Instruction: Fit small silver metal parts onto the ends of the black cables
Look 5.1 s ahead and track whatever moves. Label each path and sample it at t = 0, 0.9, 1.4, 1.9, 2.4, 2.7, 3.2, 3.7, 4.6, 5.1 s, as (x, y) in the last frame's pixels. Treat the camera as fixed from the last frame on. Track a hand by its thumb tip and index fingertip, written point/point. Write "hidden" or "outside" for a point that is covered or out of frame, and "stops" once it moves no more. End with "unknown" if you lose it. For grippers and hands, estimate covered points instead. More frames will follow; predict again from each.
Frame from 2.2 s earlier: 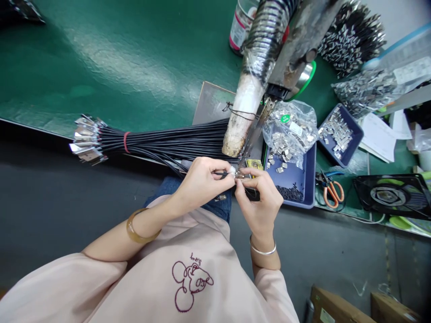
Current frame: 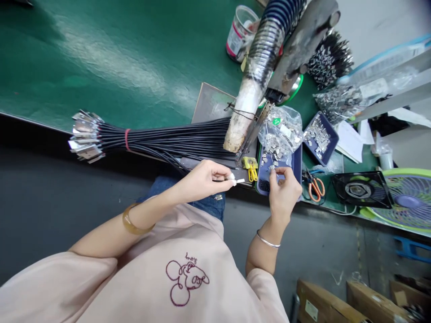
single black cable: (220, 179) (218, 176) (217, 176) (217, 175) (217, 175) (217, 175) (216, 180) (216, 174) (220, 166) (222, 177)
small silver metal shell: (240, 181) (239, 173) (238, 174) (237, 170) (236, 170) (236, 171) (236, 181) (240, 177) (238, 169) (240, 179)
small silver metal cover: hidden hidden (264, 170) (245, 177) (238, 175) (238, 175) (238, 180) (241, 177) (239, 169) (241, 180)
left hand: (235, 183)/(229, 191) (230, 180)/(228, 183) (229, 181)/(227, 183) (226, 179)/(224, 181) (227, 178)/(226, 180) (228, 179)/(225, 180) (230, 186)/(225, 187) (233, 176)/(228, 181) (234, 169)/(230, 172) (230, 181)/(226, 186)
right hand: (274, 170)/(273, 173) (264, 169)/(262, 172) (262, 169)/(261, 170) (249, 177)/(252, 179) (240, 176)/(240, 178) (240, 176)/(239, 178) (241, 177)/(237, 173) (254, 184)/(255, 180) (240, 172)/(240, 174) (258, 183)/(258, 183)

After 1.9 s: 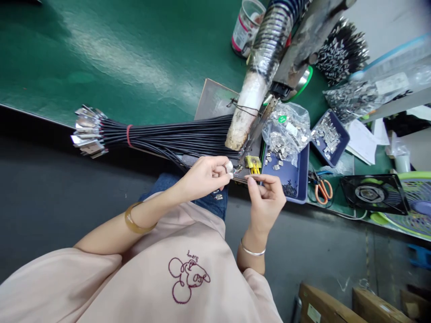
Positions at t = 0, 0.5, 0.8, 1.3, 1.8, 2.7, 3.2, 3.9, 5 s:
single black cable: (218, 173) (218, 173) (218, 173) (217, 179) (217, 172) (221, 165) (223, 176) hidden hidden
small silver metal shell: (238, 169) (238, 169) (238, 169) (238, 180) (241, 177) (239, 167) (241, 178) hidden hidden
small silver metal cover: (247, 177) (240, 174) (239, 174) (240, 179) (242, 177) (241, 168) (242, 179) hidden hidden
left hand: (227, 178)/(225, 180) (229, 177)/(227, 179) (229, 177)/(226, 179) (230, 185)/(226, 186) (234, 175)/(229, 180) (235, 168)/(231, 171) (231, 180)/(227, 185) (223, 160)/(222, 165) (235, 188)/(236, 192)
right hand: (251, 177)/(254, 179) (241, 175)/(242, 177) (241, 175)/(240, 177) (242, 176)/(239, 172) (255, 184)/(257, 179) (242, 171)/(242, 173) (260, 183)/(260, 183) (256, 183)/(253, 181) (283, 175)/(284, 179)

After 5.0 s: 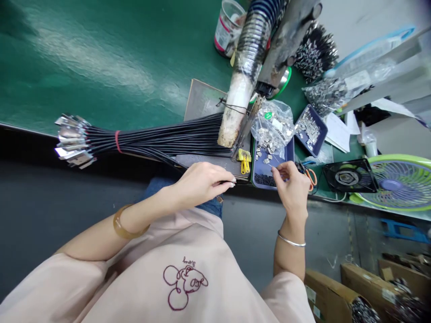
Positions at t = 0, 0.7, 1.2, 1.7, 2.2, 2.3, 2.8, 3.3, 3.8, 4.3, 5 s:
single black cable: (222, 183) (213, 170) (218, 175) (213, 170) (213, 164) (214, 164) (215, 163) (214, 165) (215, 162) (214, 168) (215, 166)
small silver metal shell: hidden (262, 172) (233, 170) (235, 170) (232, 163) (233, 163) (232, 164) (233, 164) (232, 161) (232, 166) (234, 162)
left hand: (231, 183)/(232, 187) (228, 175)/(225, 175) (227, 175)/(226, 180) (229, 173)/(226, 177) (228, 165)/(224, 173) stops
right hand: (273, 168)/(275, 171) (263, 173)/(266, 178) (235, 174)/(232, 174) (241, 176)/(241, 176) (236, 173)/(236, 175) (235, 172)/(234, 175) (233, 173)/(232, 175) (237, 169)/(236, 172) (236, 168)/(234, 170) (235, 172)/(236, 175) (236, 168)/(239, 171)

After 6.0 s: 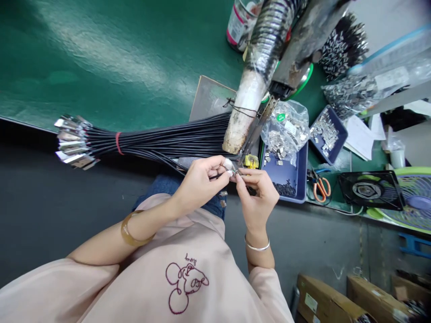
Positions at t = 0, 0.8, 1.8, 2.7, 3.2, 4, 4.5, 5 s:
single black cable: (217, 176) (217, 177) (216, 177) (214, 193) (216, 189) (214, 178) stops
small silver metal shell: (236, 171) (238, 174) (236, 172) (229, 208) (231, 200) (237, 178) stops
small silver metal cover: hidden hidden hidden hidden hidden (265, 173) (243, 178) (238, 178)
left hand: (231, 173)/(231, 175) (230, 176)/(232, 177) (228, 174)/(230, 176) (228, 206)/(225, 208) (231, 198)/(227, 201) (233, 182)/(230, 181) (231, 182)/(224, 183) (229, 184)/(224, 184)
right hand: (238, 178)/(238, 180) (250, 182)/(252, 180) (235, 180)/(236, 181) (253, 184)/(252, 185) (252, 180)/(253, 183) (266, 175)/(265, 175) (243, 179)/(238, 182) (242, 178)/(238, 184)

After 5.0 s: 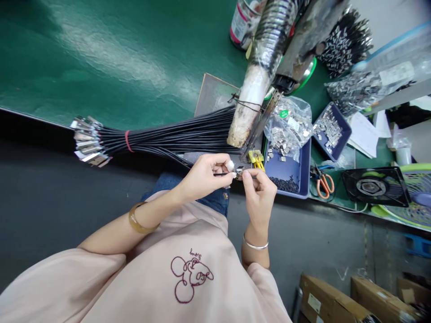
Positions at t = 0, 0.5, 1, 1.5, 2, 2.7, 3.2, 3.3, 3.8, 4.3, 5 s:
bundle of black cables with red band: (152, 140) (152, 140) (152, 140) (152, 140) (152, 140) (152, 140) (152, 140) (152, 140) (151, 139) (154, 131) (154, 130)
small yellow clip tool: (257, 159) (257, 159) (257, 159) (257, 159) (257, 159) (257, 159) (256, 159) (257, 160) (296, 152) (254, 156) (255, 157)
single black cable: (221, 174) (222, 174) (221, 178) (220, 169) (222, 167) (224, 167) (214, 181) (214, 181) (214, 181) hidden hidden
small silver metal shell: (240, 171) (238, 174) (241, 183) (242, 170) (242, 167) (242, 167) (228, 187) (228, 187) (228, 187) hidden hidden
small silver metal cover: (242, 171) (240, 173) (242, 184) (244, 170) (243, 167) (243, 167) (228, 187) (228, 187) (228, 187) hidden hidden
left hand: (233, 178)/(228, 178) (234, 177)/(228, 178) (237, 186)/(234, 190) (236, 172)/(228, 179) (234, 168)/(233, 176) (235, 165)/(232, 174) (221, 172)/(225, 170) (202, 150)/(207, 145) (194, 129)/(191, 114) (197, 123)/(192, 119) (218, 150)/(215, 158)
right hand: (246, 172)/(241, 179) (241, 173)/(240, 184) (245, 179)/(241, 190) (262, 182)/(264, 176) (246, 172)/(244, 175) (245, 171)/(244, 176) (263, 170)/(268, 167) (258, 167)/(262, 164) (300, 164)/(294, 165) (253, 164)/(253, 165) (286, 162)/(286, 164)

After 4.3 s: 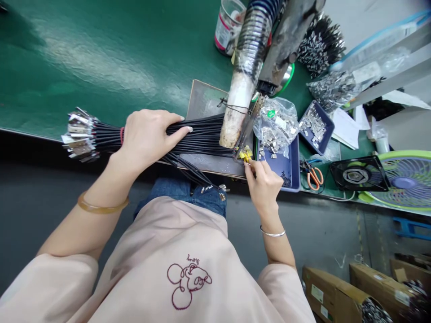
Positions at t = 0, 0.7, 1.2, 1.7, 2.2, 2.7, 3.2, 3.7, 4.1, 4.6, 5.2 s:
single black cable: hidden (217, 154) (223, 177) (215, 170) (215, 172) (215, 171) (215, 171) (217, 167) (216, 163) (216, 162) (217, 165)
small silver metal shell: hidden hidden (274, 155) (244, 167) (234, 171) (232, 171) (241, 168) (241, 165) stops
left hand: (189, 127)/(184, 124) (211, 152)/(210, 160) (226, 177)/(226, 182) (229, 170)/(226, 178) (230, 171)/(221, 184) (228, 171)/(218, 186) (229, 173)/(225, 179) (229, 171)/(223, 176) (231, 164)/(224, 173) (231, 160)/(224, 172) (230, 167)/(229, 175)
right hand: (246, 162)/(246, 164) (277, 158)/(277, 161) (275, 157)/(275, 161) (246, 173)/(248, 176) (234, 173)/(233, 173) (235, 177)/(231, 172) (247, 179)/(246, 177) (244, 176)/(246, 174) (238, 172)/(237, 173) (237, 170)/(236, 170) (240, 172)/(239, 171)

